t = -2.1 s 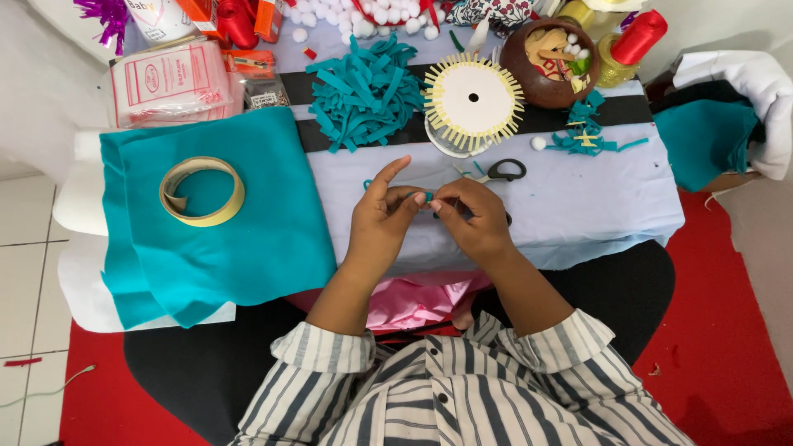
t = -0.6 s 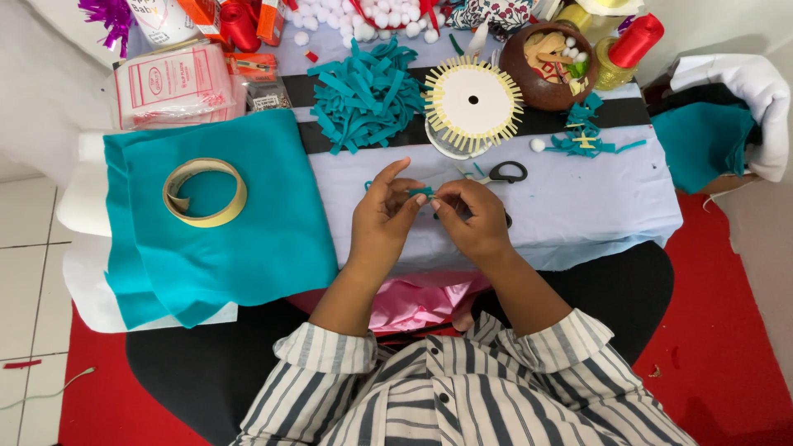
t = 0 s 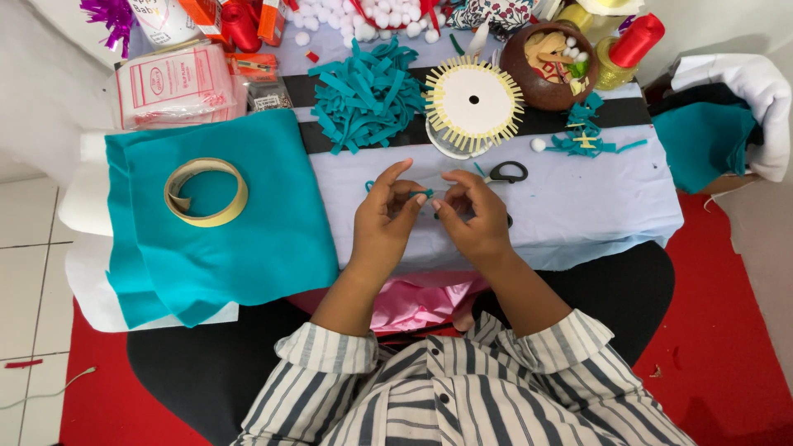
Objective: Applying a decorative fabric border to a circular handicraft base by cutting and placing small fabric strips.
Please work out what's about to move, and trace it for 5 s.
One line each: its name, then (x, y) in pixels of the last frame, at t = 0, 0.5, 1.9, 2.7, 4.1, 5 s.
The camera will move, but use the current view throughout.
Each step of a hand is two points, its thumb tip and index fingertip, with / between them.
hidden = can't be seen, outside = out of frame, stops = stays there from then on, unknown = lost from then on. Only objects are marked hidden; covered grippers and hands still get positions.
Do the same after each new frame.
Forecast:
right hand: (436, 200)/(443, 181) (438, 194)/(438, 192) stops

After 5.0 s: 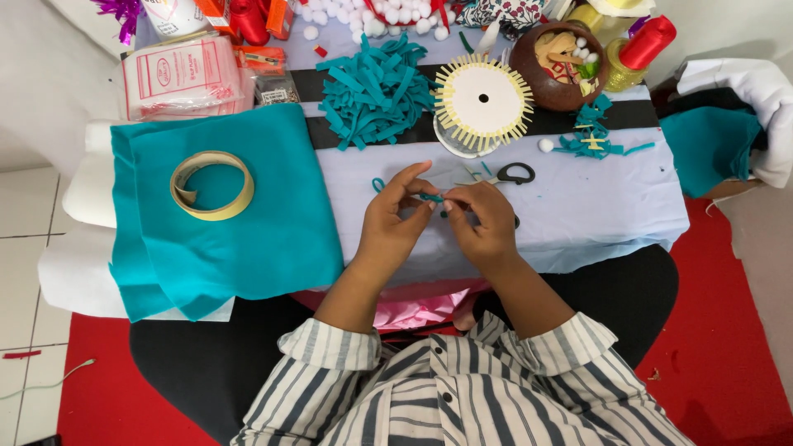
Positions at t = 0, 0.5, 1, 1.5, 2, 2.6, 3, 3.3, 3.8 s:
teal felt strip folded into a loop: (431, 197) (431, 198) (431, 199) (436, 203) (440, 202) (443, 203) stops
left hand: (434, 205)/(431, 164) (432, 204)/(431, 163) (429, 206)/(421, 159) (440, 209)/(432, 163) (439, 206)/(429, 162) (441, 208)/(434, 164) (441, 208)/(434, 163) (440, 210)/(439, 167) (440, 214)/(446, 170)

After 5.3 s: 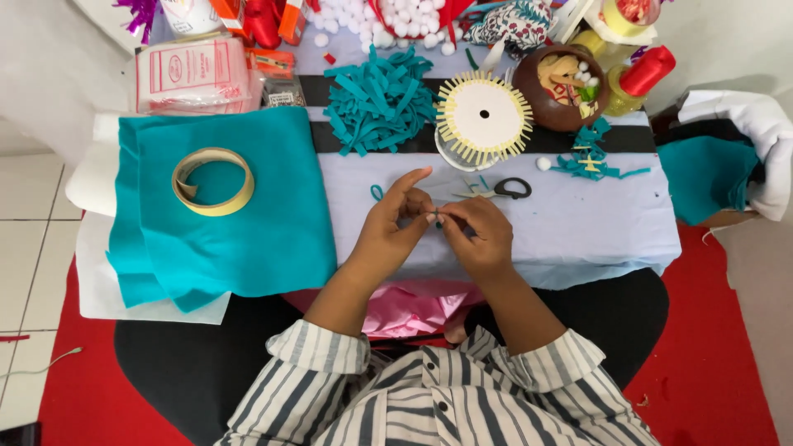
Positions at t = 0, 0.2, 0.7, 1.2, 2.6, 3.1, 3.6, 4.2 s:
teal felt strip folded into a loop: (436, 212) (436, 213) (435, 213) (438, 215) (392, 190) (400, 191) (408, 194) (408, 194)
left hand: (431, 217)/(429, 170) (431, 216)/(429, 169) (434, 218)/(431, 168) (434, 215)/(433, 178) (370, 194)/(373, 157) (376, 204)/(384, 160) (372, 197)/(386, 160) (382, 194)/(390, 162)
right hand: (440, 211)/(438, 208) (440, 213)/(440, 209) (441, 214)/(442, 213) (446, 211)/(444, 211) (404, 188)/(408, 179) (408, 204)/(401, 175) (417, 199)/(408, 172) (407, 199)/(405, 167)

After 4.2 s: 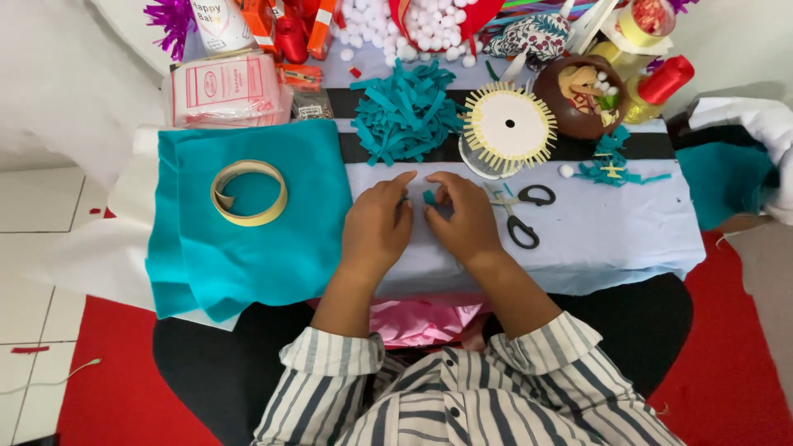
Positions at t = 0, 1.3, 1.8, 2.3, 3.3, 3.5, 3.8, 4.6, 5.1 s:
flat teal felt strip: hidden hidden hidden hidden (374, 115) (369, 112) (395, 192) (386, 201) (386, 201)
short teal felt strip: hidden hidden hidden hidden (371, 122) (357, 118) (392, 143) (470, 220) (469, 220)
left hand: (406, 205)/(414, 175) (374, 152)/(379, 111) (346, 163)/(354, 119) (388, 147)/(400, 114) (384, 134)/(387, 109) (374, 128)/(373, 99) (406, 150)/(421, 130) (458, 217)/(479, 206) (467, 222)/(467, 205)
right hand: (427, 211)/(427, 180) (610, 247)/(594, 247) (595, 244)/(578, 246) (597, 245)/(579, 246) (587, 251)/(572, 248) (587, 256)/(573, 251) (558, 230)/(547, 225) (481, 219)/(479, 211) (477, 206)/(483, 203)

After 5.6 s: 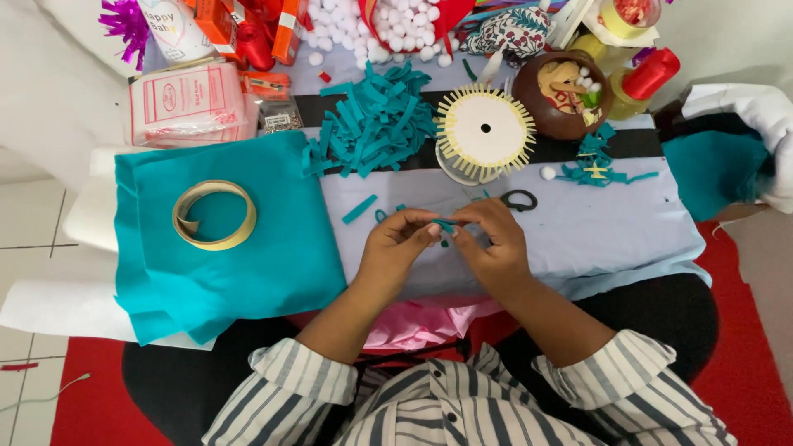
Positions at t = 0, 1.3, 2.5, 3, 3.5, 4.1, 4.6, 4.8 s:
short teal felt strip: (446, 228) (454, 237) (457, 235) (458, 239) (456, 238) (454, 239) (439, 226) (434, 222)
thin teal felt scrap: (449, 222) (574, 168) hidden hidden hidden hidden hidden hidden
small yellow tape piece: hidden hidden (539, 153) (539, 153) (539, 153) (535, 154) (495, 203) hidden
left hand: (439, 230)/(439, 219) (454, 242)/(450, 221) (458, 241)/(458, 223) (458, 242)/(458, 225) (456, 243)/(457, 227) (453, 245)/(456, 230) (438, 231)/(432, 206) (433, 227)/(421, 197)
right hand: (452, 222)/(452, 218) (550, 169)/(557, 160) (546, 152)/(545, 153) (550, 153)/(548, 152) (532, 155)/(536, 157) (540, 157)/(537, 163) (499, 205)/(505, 204) (449, 237)/(458, 236)

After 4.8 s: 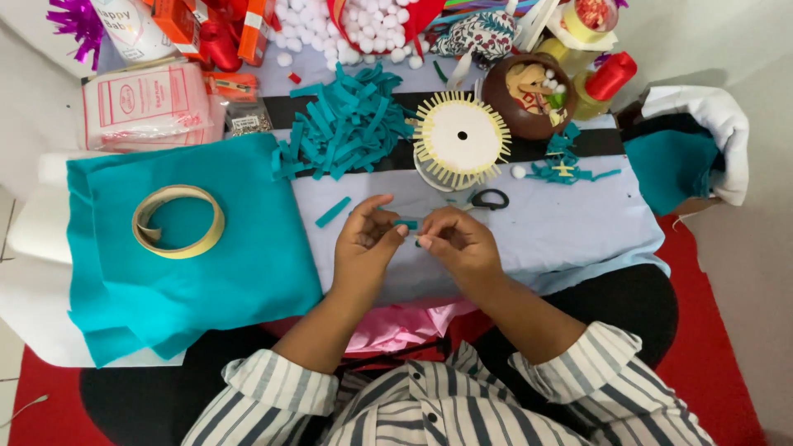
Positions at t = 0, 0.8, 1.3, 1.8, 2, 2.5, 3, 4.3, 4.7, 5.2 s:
short teal felt strip: (406, 224) (407, 228) (408, 228) (406, 223) (400, 218) (408, 223) (409, 225) (411, 228) (412, 226) (359, 198)
left hand: (406, 229)/(393, 199) (408, 232)/(396, 199) (411, 234)/(400, 200) (404, 228)/(391, 194) (400, 226)/(383, 192) (409, 230)/(396, 196) (409, 232)/(396, 197) (410, 234)/(394, 198) (405, 229)/(391, 198) (352, 202)/(352, 173)
right hand: (421, 238)/(430, 237) (420, 229)/(428, 230) (417, 227)/(426, 229) (412, 228)/(428, 206) (417, 229)/(424, 222) (419, 223)/(418, 216) (421, 223)/(416, 218) (415, 230)/(415, 221) (410, 240)/(419, 204) (410, 240)/(410, 224)

